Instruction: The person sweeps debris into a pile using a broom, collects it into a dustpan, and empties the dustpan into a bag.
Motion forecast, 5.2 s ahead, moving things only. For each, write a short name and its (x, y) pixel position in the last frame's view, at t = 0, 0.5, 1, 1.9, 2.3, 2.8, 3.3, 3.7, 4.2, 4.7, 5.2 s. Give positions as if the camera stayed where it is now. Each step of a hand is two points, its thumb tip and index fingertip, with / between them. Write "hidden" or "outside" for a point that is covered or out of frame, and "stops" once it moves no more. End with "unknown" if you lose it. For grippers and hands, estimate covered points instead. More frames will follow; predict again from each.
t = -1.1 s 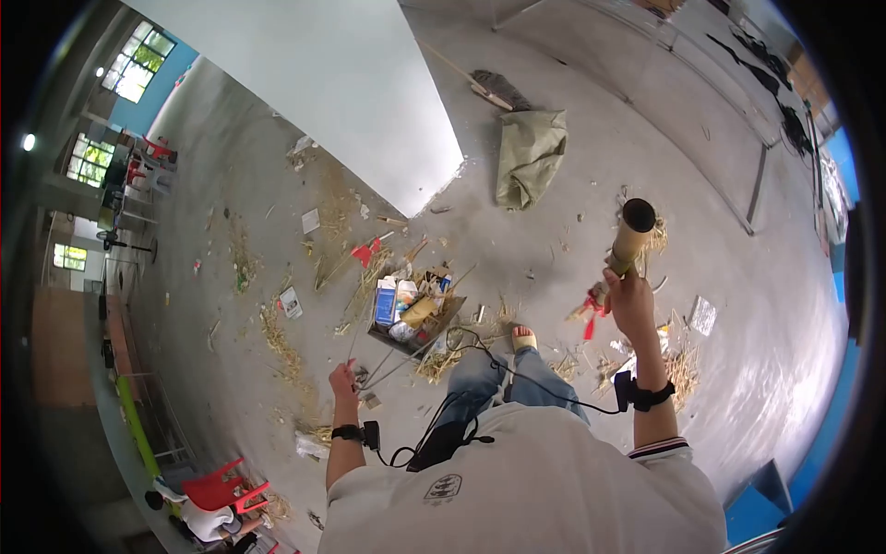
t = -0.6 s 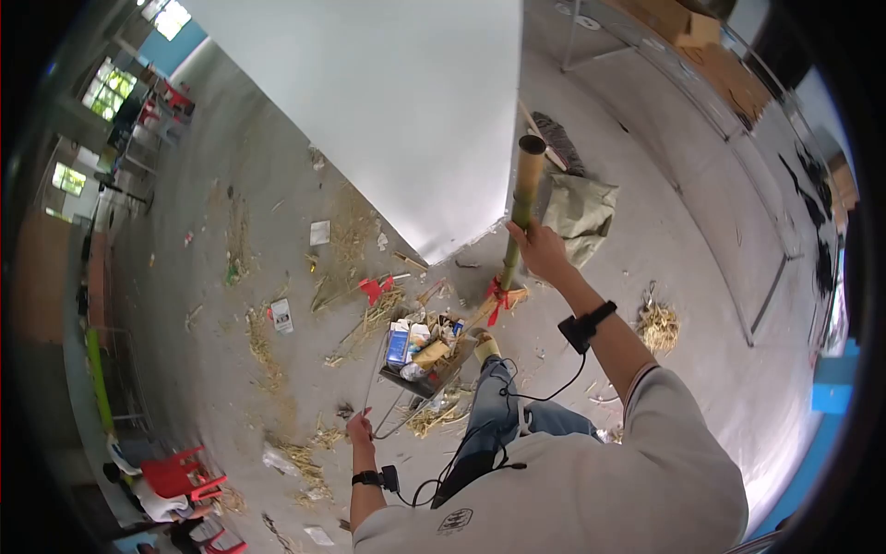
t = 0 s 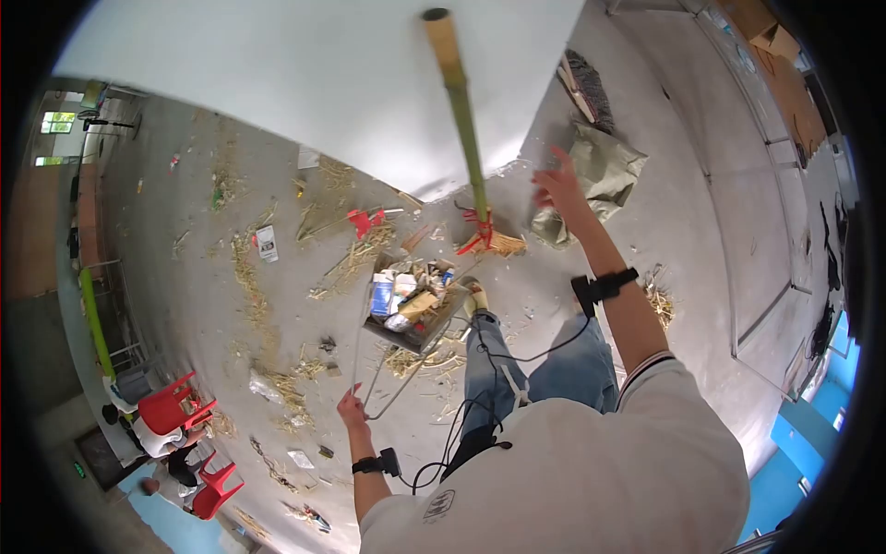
metal dustpan with wire handle: (411, 305) (446, 332) (491, 351) (495, 334) (491, 334) (491, 344) (498, 337) (504, 336) stops
green woven sack: (598, 177) (598, 177) (571, 192) (540, 237) (520, 248) (525, 266) (528, 263) (528, 267) (528, 269) stops
left hand: (356, 399)/(361, 386) (433, 450)/(435, 442) (487, 444)/(483, 439) (460, 427)/(464, 424) (453, 416)/(458, 414) (454, 403)/(461, 402) (444, 408)/(451, 407) (442, 412)/(448, 411) (436, 417)/(443, 417) (424, 412)/(432, 413) (423, 409)/(430, 410)
right hand: (538, 177)/(553, 156) (604, 255)/(600, 250) (553, 228)/(549, 225) (541, 279)/(535, 276) (523, 295)/(510, 295) (537, 314)/(520, 315) (552, 314)/(544, 306) (558, 306)/(555, 301) (561, 301)/(555, 296) (568, 309)/(560, 303) (567, 309)/(562, 302)

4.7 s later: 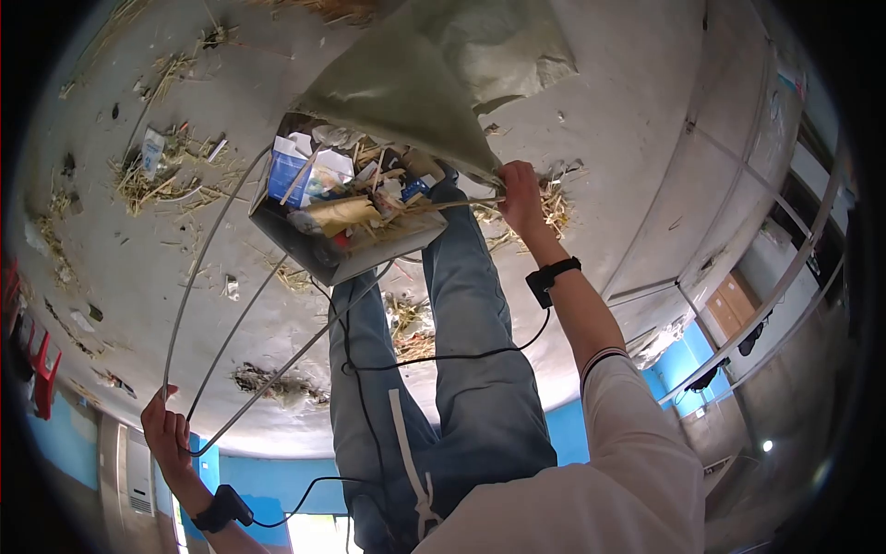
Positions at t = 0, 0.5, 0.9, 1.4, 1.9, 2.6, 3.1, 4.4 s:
metal dustpan with wire handle: (343, 201) (346, 198) (348, 199) (333, 203) (336, 205) (298, 205) (306, 227) (303, 172)
green woven sack: (440, 72) (447, 76) (455, 75) (462, 99) (456, 96) (468, 72) (476, 61) (452, 49)
left hand: (154, 398)/(171, 389) (147, 402)/(164, 393) (145, 402)/(162, 392) (156, 406)/(172, 396) (152, 414)/(167, 404) (183, 395)/(203, 389) (227, 410)/(242, 396) (160, 367)/(183, 357)
right hand: (510, 188)/(504, 171) (510, 187)/(510, 172) (526, 188)/(521, 168) (486, 221)/(476, 208) (474, 206)/(469, 185) (372, 143)/(382, 101) (376, 81)/(382, 76) (459, 154)/(468, 122)

